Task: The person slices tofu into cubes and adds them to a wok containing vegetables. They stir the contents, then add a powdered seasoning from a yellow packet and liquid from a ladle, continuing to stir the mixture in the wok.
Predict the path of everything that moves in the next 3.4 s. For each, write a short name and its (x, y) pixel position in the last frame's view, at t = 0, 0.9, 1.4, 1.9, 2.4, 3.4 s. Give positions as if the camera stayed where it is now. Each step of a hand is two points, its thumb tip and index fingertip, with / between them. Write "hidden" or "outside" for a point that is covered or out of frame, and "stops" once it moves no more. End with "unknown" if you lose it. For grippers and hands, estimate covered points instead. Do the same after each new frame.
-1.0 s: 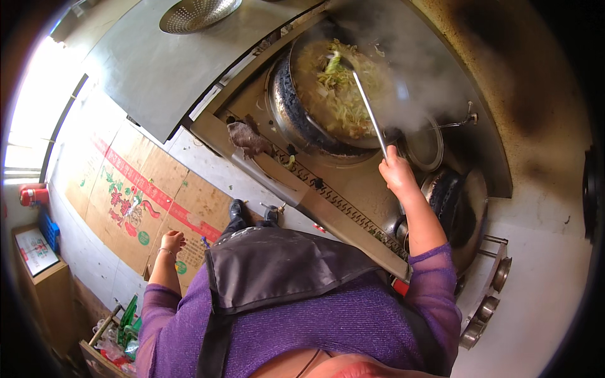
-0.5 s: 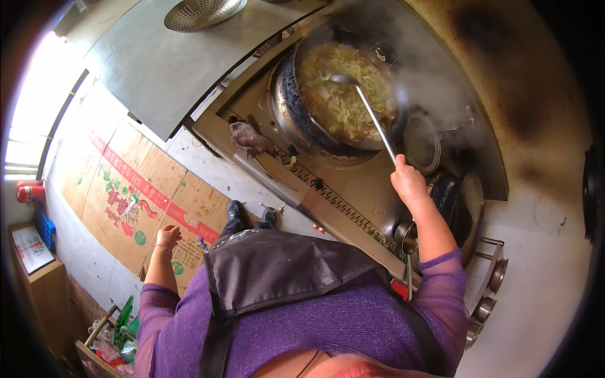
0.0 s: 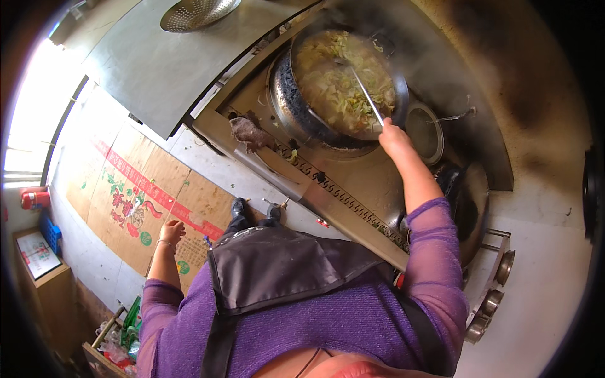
long-handled metal ladle: (365, 93) (357, 107) (372, 122) (411, 135) (385, 120) (415, 132)
right hand: (385, 132)/(387, 126) (404, 151)/(405, 145) (401, 171)/(403, 162) (438, 187)/(440, 180) (398, 158)/(401, 155) (435, 189)/(438, 183)

